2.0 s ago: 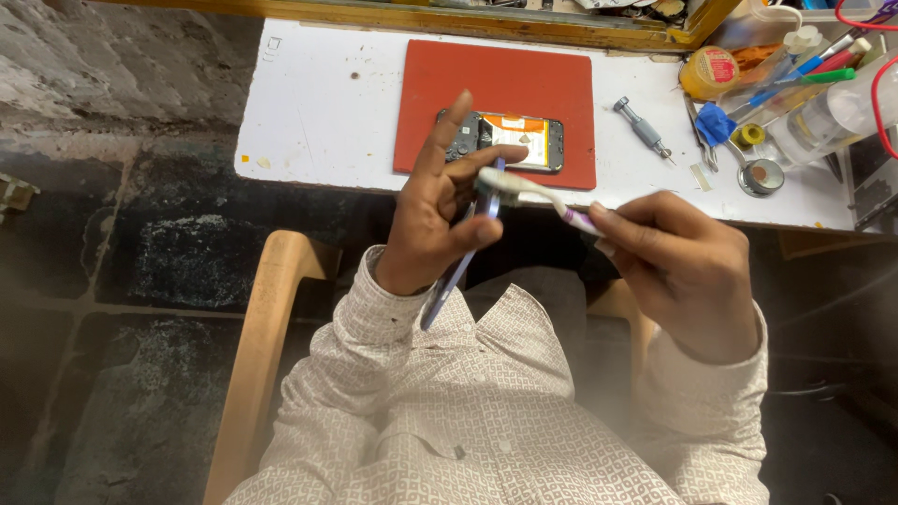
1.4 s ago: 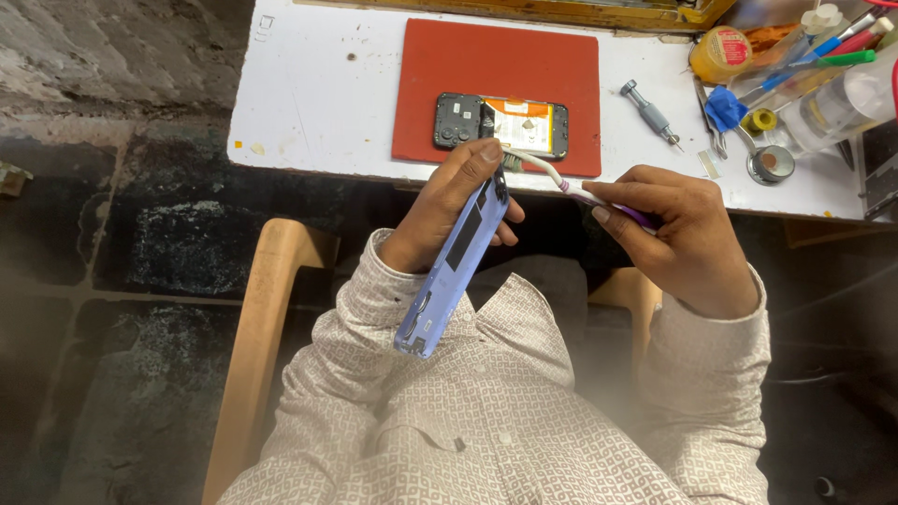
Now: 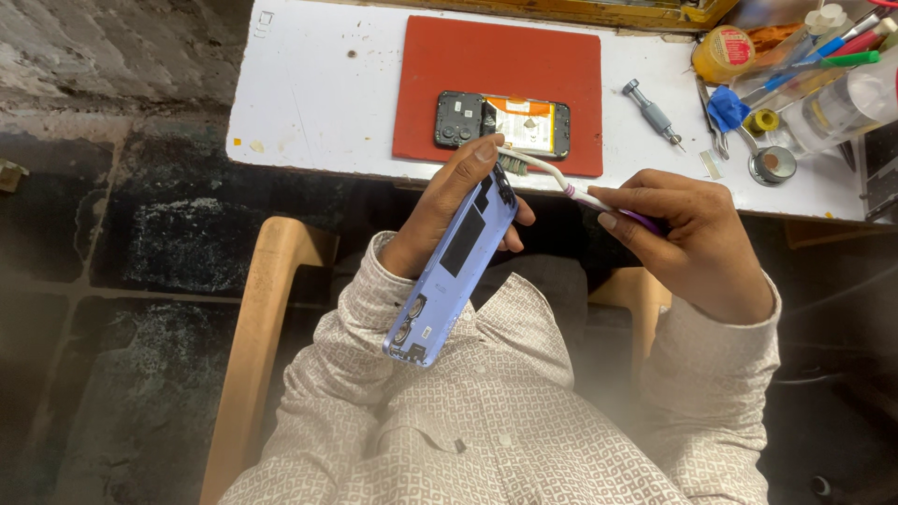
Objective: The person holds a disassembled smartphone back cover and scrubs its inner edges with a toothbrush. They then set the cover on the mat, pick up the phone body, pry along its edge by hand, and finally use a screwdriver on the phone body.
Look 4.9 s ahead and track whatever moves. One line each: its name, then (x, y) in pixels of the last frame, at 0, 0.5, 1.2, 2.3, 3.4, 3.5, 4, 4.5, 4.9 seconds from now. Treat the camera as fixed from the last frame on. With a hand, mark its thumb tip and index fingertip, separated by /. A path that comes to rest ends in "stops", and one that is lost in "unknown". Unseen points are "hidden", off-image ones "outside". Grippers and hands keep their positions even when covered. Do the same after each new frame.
left hand: (481, 148)/(512, 137) (494, 151)/(513, 141) (490, 154)/(504, 141) (495, 159)/(517, 139) (501, 159)/(511, 141) (504, 160)/(514, 144) (497, 161)/(516, 137) (485, 156)/(508, 128) (489, 160)/(511, 130)
right hand: (605, 223)/(592, 197) (610, 236)/(590, 208) (607, 237)/(587, 209) (611, 224)/(601, 196) (611, 241)/(596, 209) (616, 245)/(597, 215) (613, 245)/(595, 213) (601, 241)/(582, 206) (600, 248)/(581, 214)

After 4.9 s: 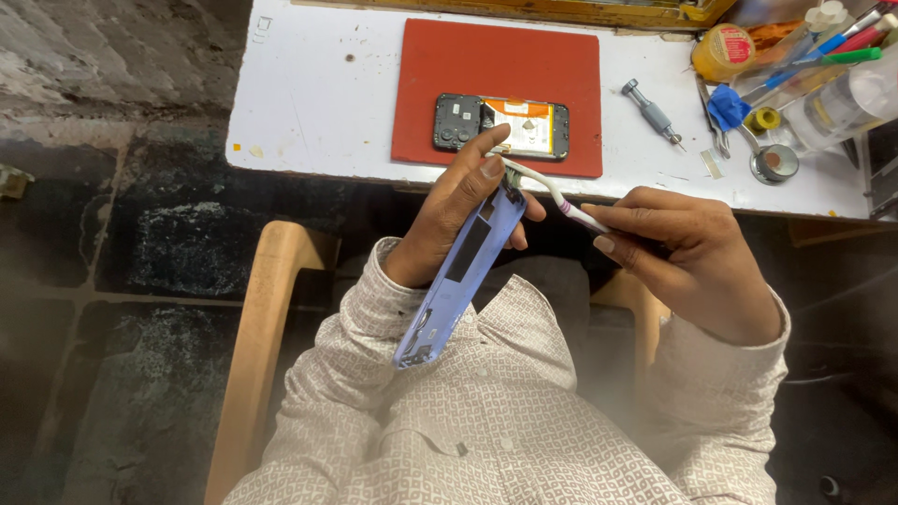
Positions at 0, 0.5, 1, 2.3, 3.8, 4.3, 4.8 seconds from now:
purple phone back cover: (460, 275) (460, 279) (455, 279) (471, 251) (481, 218) stops
white and purple toothbrush: (571, 210) (578, 216) (577, 207) (604, 189) (587, 215) (585, 232) (584, 234)
left hand: (488, 162)/(510, 132) (495, 168)/(504, 133) (493, 158)/(502, 136) (491, 210)/(493, 96) (503, 260)/(456, 89) (506, 249)/(451, 89) (506, 251)/(448, 90)
right hand: (600, 250)/(581, 215) (608, 253)/(587, 219) (609, 242)/(585, 208) (630, 220)/(618, 186) (604, 236)/(602, 203) (610, 259)/(598, 220) (611, 262)/(595, 224)

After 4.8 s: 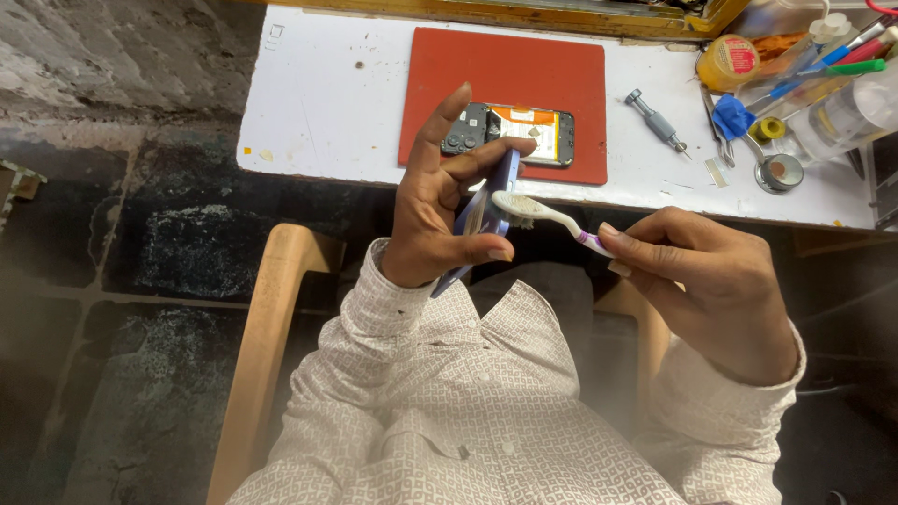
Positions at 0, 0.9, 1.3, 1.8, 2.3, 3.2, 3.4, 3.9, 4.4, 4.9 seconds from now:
purple phone back cover: (481, 222) (488, 226) (484, 229) (391, 204) (328, 204) (344, 228) (338, 232) (347, 242) (359, 243) (386, 250)
white and purple toothbrush: (588, 240) (605, 240) (601, 213) (680, 82) (518, 155) (493, 172) (508, 169) (539, 139) (633, 153) (605, 204)
left hand: (510, 255)/(456, 97) (509, 277)/(465, 100) (496, 269)/(463, 95) (272, 153)/(327, 95) (206, 172)/(261, 115) (241, 183)/(296, 143) (236, 194)/(291, 152) (251, 201)/(299, 164) (272, 193)/(324, 166) (306, 191)/(365, 168)
right hand: (615, 268)/(599, 230) (628, 266)/(614, 229) (625, 244)/(617, 208) (679, 116)/(688, 88) (550, 176)/(532, 157) (522, 197)/(506, 172) (546, 203)/(529, 179) (565, 168)/(553, 147) (653, 184)/(652, 166) (626, 230)/(623, 207)

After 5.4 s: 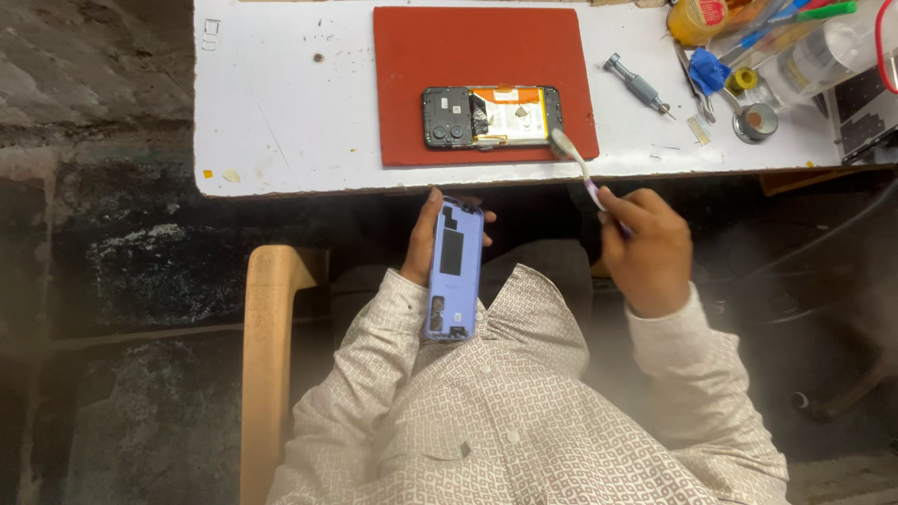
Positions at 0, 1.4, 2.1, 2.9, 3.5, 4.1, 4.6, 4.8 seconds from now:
purple phone back cover: (455, 269) (439, 267) (434, 271) (425, 276) (434, 280) (449, 232) (525, 145) (541, 146)
white and purple toothbrush: (591, 185) (484, 155) (578, 62) (584, 74) (610, 67) (624, 63) stops
left hand: (432, 192)/(477, 204) (419, 188)/(464, 200) (405, 198)/(449, 206) (372, 216)/(425, 204) (369, 217)/(424, 205) (345, 207)/(408, 198) (431, 194)/(502, 174) (459, 208)/(517, 177)
right hand: (605, 213)/(602, 192) (515, 175)/(491, 151) (589, 100)/(589, 78) (585, 168)/(586, 145) (609, 112)/(618, 90) (607, 131)/(616, 107) (513, 218)/(543, 145) (508, 229)/(557, 144)

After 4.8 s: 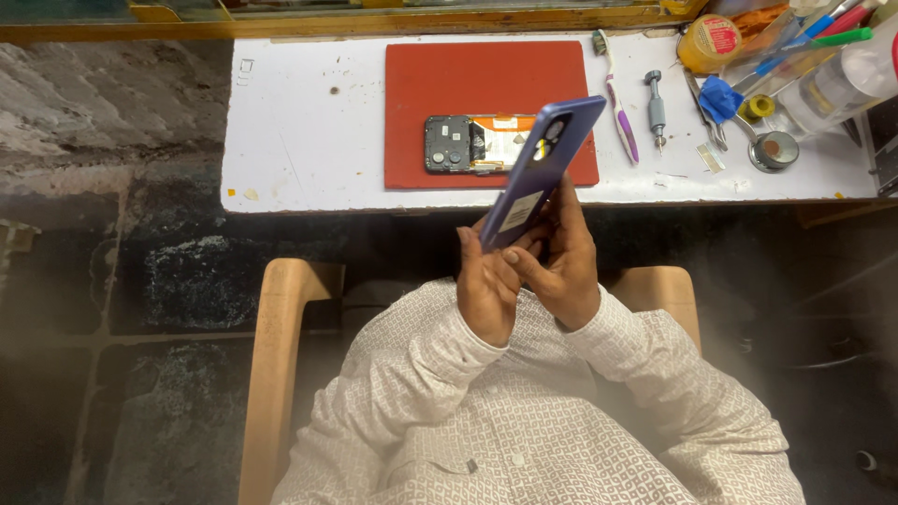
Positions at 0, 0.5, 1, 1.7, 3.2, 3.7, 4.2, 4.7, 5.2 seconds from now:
purple phone back cover: (540, 171) (568, 165) (549, 133) (496, 134) (502, 119) (514, 122) (521, 120) (524, 126) (524, 131)
opened phone body: (491, 144) (491, 144) (491, 144) hidden (503, 138) (515, 132) (522, 133) (523, 137) (521, 141)
left hand: (455, 230)/(518, 201) (500, 240)/(533, 201) (452, 204)/(434, 155) (453, 186)/(424, 87) (462, 146)/(423, 74) (454, 123)/(431, 97) (488, 131)/(464, 110) (493, 137)/(484, 111) (496, 140)/(488, 117)
right hand: (507, 251)/(559, 170) (513, 244)/(575, 165) (560, 194)/(600, 107) (525, 183)/(538, 84) (532, 151)/(529, 109) (540, 144)/(540, 122) (541, 139)/(540, 122) (539, 145)/(541, 125) (535, 150)/(537, 124)

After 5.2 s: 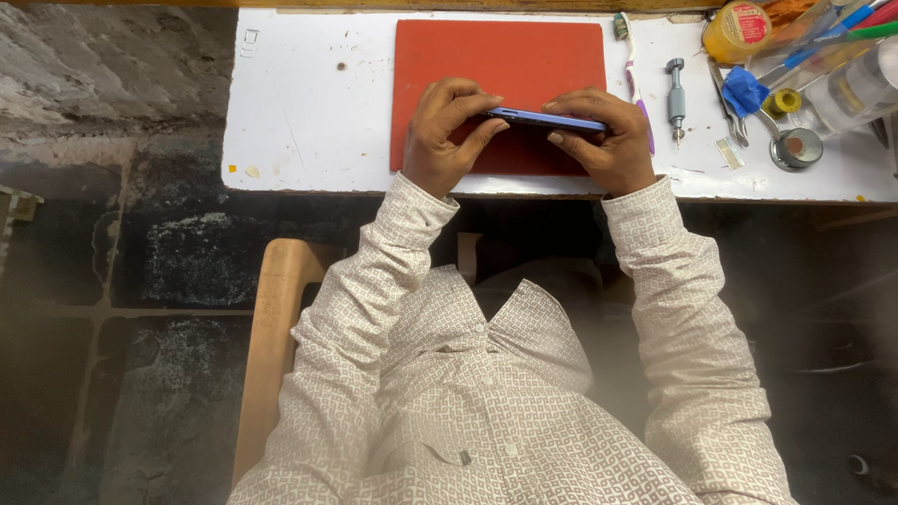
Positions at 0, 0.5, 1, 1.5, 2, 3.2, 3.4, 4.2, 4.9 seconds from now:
purple phone back cover: (536, 118) (535, 117) (531, 109) (526, 108) (521, 105) (526, 91) (528, 94) stops
left hand: (507, 126)/(500, 101) (507, 125)/(498, 109) (508, 122)/(488, 89) (510, 120)/(486, 83) (488, 101)/(476, 69) (516, 124)/(501, 102) (518, 120)/(505, 106) (504, 117)/(500, 112) (517, 128)/(509, 112)
right hand: (547, 138)/(550, 111) (545, 137)/(552, 109) (570, 118)/(555, 105) (593, 109)/(558, 104) (590, 106)/(569, 109) (597, 89)/(579, 91) (596, 89)/(578, 93) stops

